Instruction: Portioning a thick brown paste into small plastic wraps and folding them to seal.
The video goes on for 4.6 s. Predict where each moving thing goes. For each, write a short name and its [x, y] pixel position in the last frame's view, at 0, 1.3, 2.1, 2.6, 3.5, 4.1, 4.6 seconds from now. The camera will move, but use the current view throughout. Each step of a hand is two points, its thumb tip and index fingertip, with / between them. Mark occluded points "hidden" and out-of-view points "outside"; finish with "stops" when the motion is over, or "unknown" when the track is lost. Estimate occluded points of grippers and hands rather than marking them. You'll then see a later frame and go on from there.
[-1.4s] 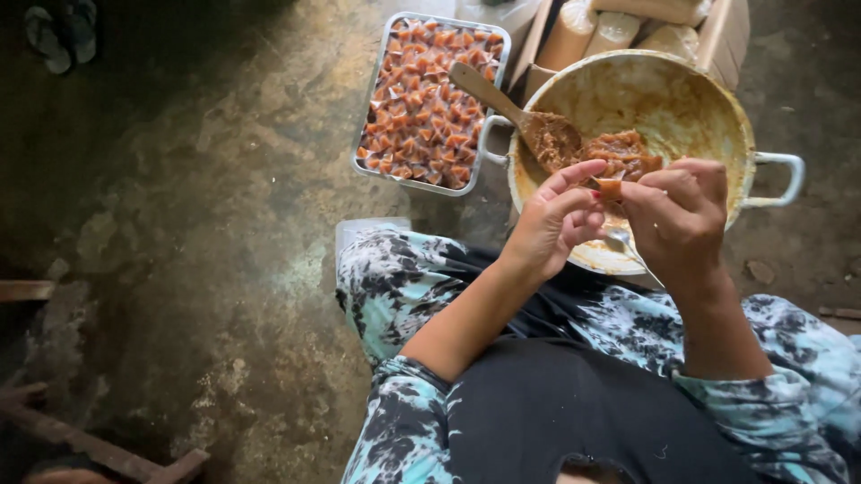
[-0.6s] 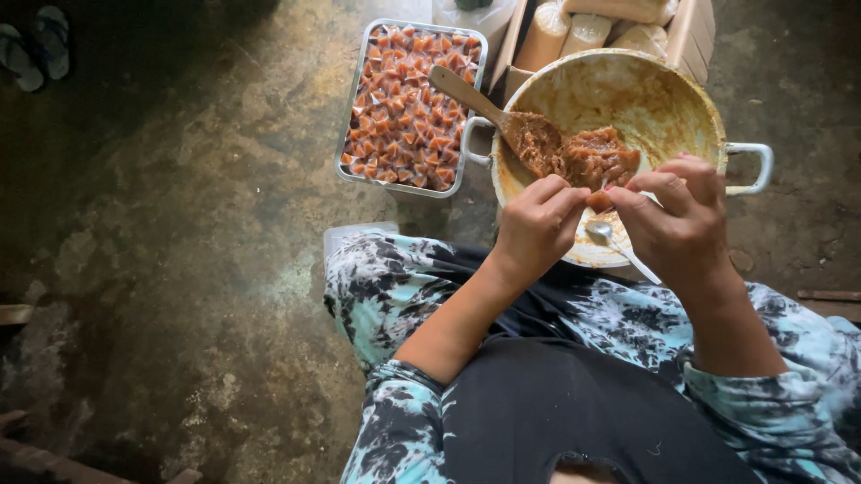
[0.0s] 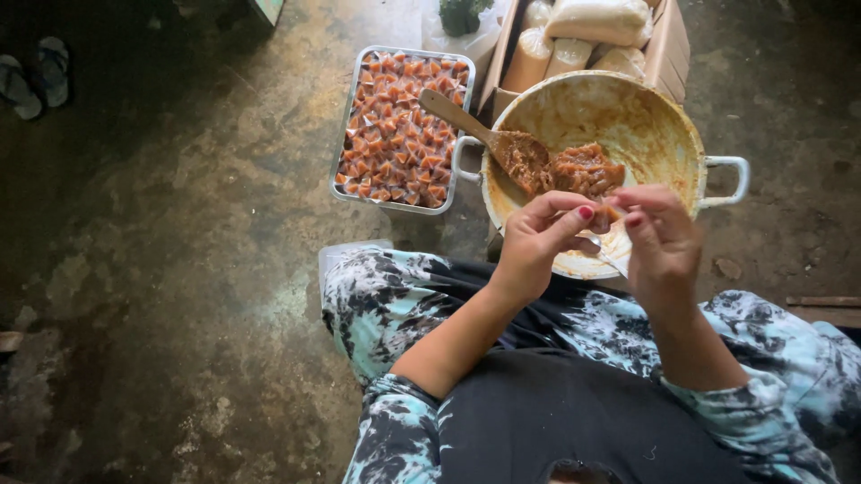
small metal spoon: [605, 258] [586, 246] [564, 205] [555, 187] [558, 205] [554, 206] [564, 207]
left hand: [586, 216]/[591, 211] [382, 129]/[378, 123] [529, 264]/[527, 263] [538, 267]/[536, 273] stops
right hand: [632, 215]/[625, 199] [599, 235]/[597, 218] [612, 239]/[611, 235] [572, 202]/[562, 198] [579, 219]/[563, 208] [573, 220]/[560, 208] [579, 221]/[568, 206]

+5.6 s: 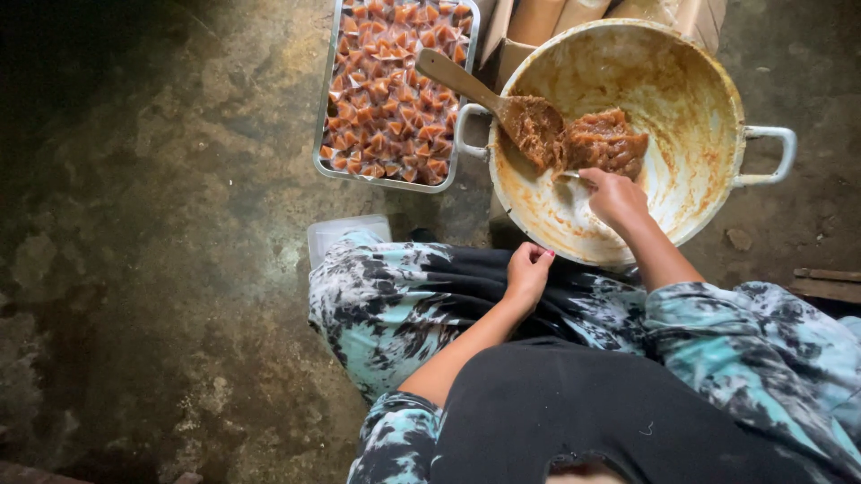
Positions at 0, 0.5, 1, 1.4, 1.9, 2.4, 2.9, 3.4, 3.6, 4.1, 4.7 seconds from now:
small metal spoon: [572, 175] [574, 178] [569, 206] [578, 190] [584, 217] [615, 216] [626, 212] [626, 212] [633, 206] [630, 210] [678, 226]
left hand: [552, 253]/[547, 255] [552, 253]/[547, 254] [552, 252]/[547, 254] [552, 253]/[547, 254] [550, 252]/[545, 252] [541, 290]/[540, 293] [532, 332]/[534, 318] [543, 344]/[531, 332] [510, 319]/[517, 307] [511, 309]/[529, 299] [580, 231]/[593, 208]
right hand: [596, 189]/[578, 174] [594, 189]/[578, 176] [583, 220]/[572, 203] [596, 204]/[587, 187] [602, 226]/[591, 214] [639, 235]/[620, 214] [643, 237]/[626, 214] [646, 244]/[629, 214] [653, 240]/[639, 207] [645, 240]/[634, 210] [679, 258]/[690, 226]

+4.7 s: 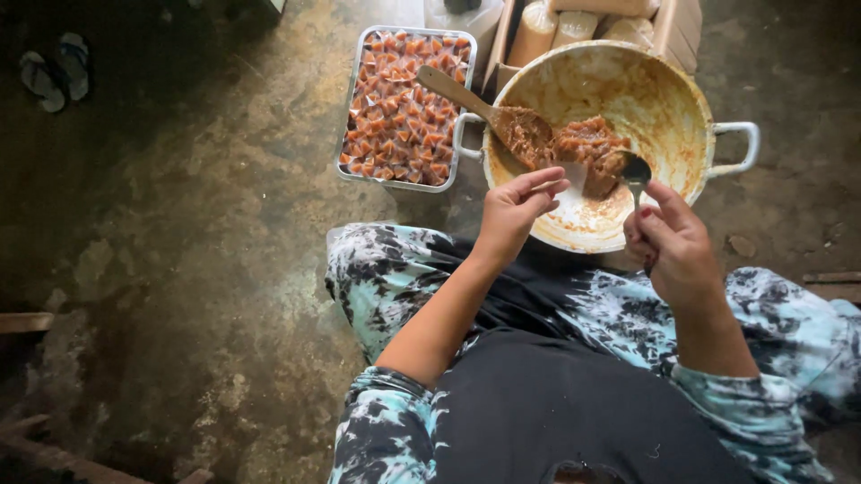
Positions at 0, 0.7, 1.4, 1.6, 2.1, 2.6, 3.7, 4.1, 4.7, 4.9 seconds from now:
small metal spoon: [636, 188] [618, 179] [620, 188] [610, 184] [594, 206] hidden hidden hidden hidden hidden
clear plastic wrap with brown paste: [570, 177] [581, 163] [580, 169] [569, 173] [551, 183] [564, 188] [592, 196] [603, 183] [638, 191] [650, 207]
left hand: [551, 195]/[561, 175] [587, 185]/[581, 144] [584, 188]/[578, 150] [568, 191]/[562, 158] [543, 199]/[538, 170] [548, 181]/[551, 178] [595, 214]/[599, 181] [606, 194]/[608, 168] [633, 202]/[640, 176] [638, 223]/[649, 188]
right hand: [641, 218]/[645, 186] [626, 205]/[635, 174] [626, 206]/[635, 180] [621, 205]/[623, 182] [610, 215]/[609, 212] [579, 198]/[578, 187] [617, 207]/[609, 160] [616, 206]/[627, 194] [659, 204]/[668, 204] [667, 223]/[701, 186]

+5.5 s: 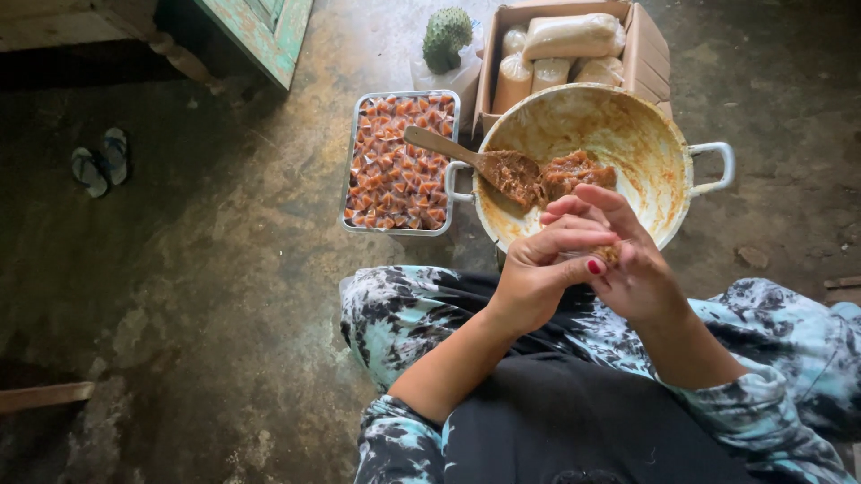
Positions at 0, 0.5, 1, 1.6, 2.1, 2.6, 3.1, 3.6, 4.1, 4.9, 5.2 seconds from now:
clear plastic wrap with brown paste: [605, 255] [591, 223] [590, 247] [591, 232] [596, 219] [599, 215] [603, 231] [610, 233] [605, 223] [605, 224] [608, 239]
left hand: [600, 262]/[604, 235] [569, 228]/[578, 206] [576, 238]/[583, 230] [575, 221]/[580, 216] [581, 210]/[588, 197] [584, 207]/[590, 193] [589, 228]/[592, 211] [598, 239]/[598, 217] [596, 232]/[598, 214] [589, 237]/[585, 224] [598, 249]/[598, 235]
right hand: [633, 251]/[584, 188] [602, 232]/[611, 224] [608, 231]/[604, 236] [613, 219]/[603, 203] [602, 227]/[610, 206] [614, 217]/[620, 199] [616, 234]/[623, 216] [616, 239]/[621, 230] [614, 227]/[616, 223] [623, 236]/[626, 231] [620, 246]/[621, 239]

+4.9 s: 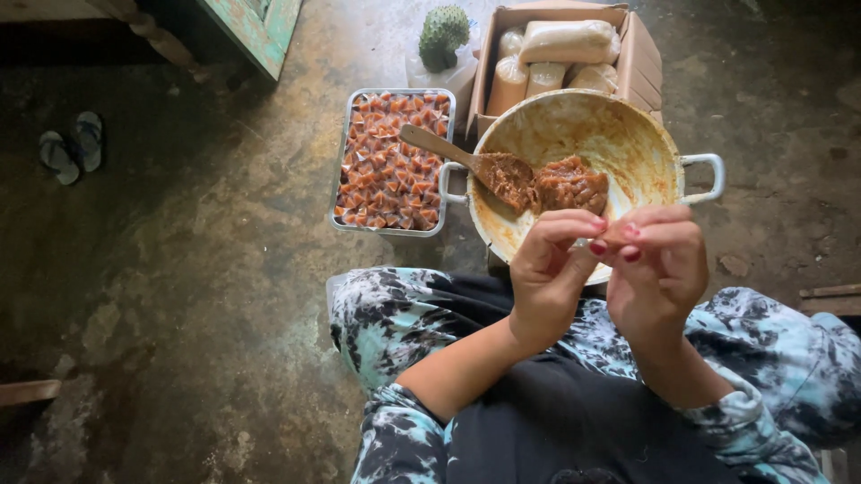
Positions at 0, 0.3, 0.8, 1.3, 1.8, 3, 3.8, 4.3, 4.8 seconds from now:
clear plastic wrap with brown paste: [615, 235] [618, 251] [619, 248] [604, 236] [601, 235] [401, 196] hidden hidden hidden
left hand: [598, 248]/[595, 234] [609, 261]/[609, 246] [614, 262]/[612, 248] [587, 242]/[594, 220] [595, 249]/[592, 234] [405, 193]/[391, 188] [540, 287]/[542, 294] [536, 282]/[536, 288] [538, 283]/[537, 288]
right hand: [633, 248]/[636, 242] [631, 258]/[632, 251] [625, 257]/[630, 254] [627, 235]/[630, 229] [611, 239]/[614, 240] [601, 250]/[601, 240] [574, 226]/[567, 217] [566, 224]/[553, 218] [565, 227]/[551, 216]

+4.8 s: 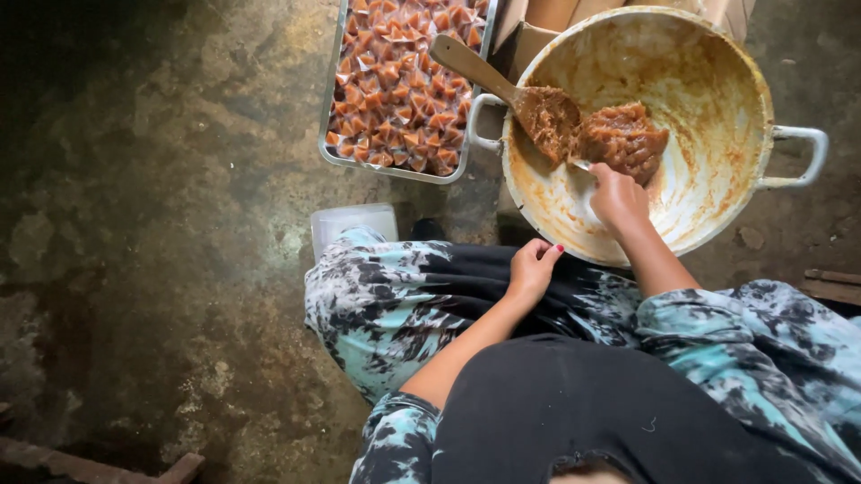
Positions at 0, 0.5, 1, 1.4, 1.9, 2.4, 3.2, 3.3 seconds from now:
left hand: [559, 246]/[555, 251] [560, 246]/[556, 252] [561, 246]/[556, 252] [560, 245]/[555, 252] [561, 246]/[556, 252] [561, 246]/[556, 252] [565, 297]/[555, 299] [539, 337]/[534, 325]
right hand: [604, 187]/[588, 171] [611, 187]/[590, 172] [609, 189]/[601, 174] [622, 202]/[607, 191] [616, 199]/[608, 183] [608, 217]/[601, 206] [634, 221]/[623, 203] [651, 214]/[643, 199]

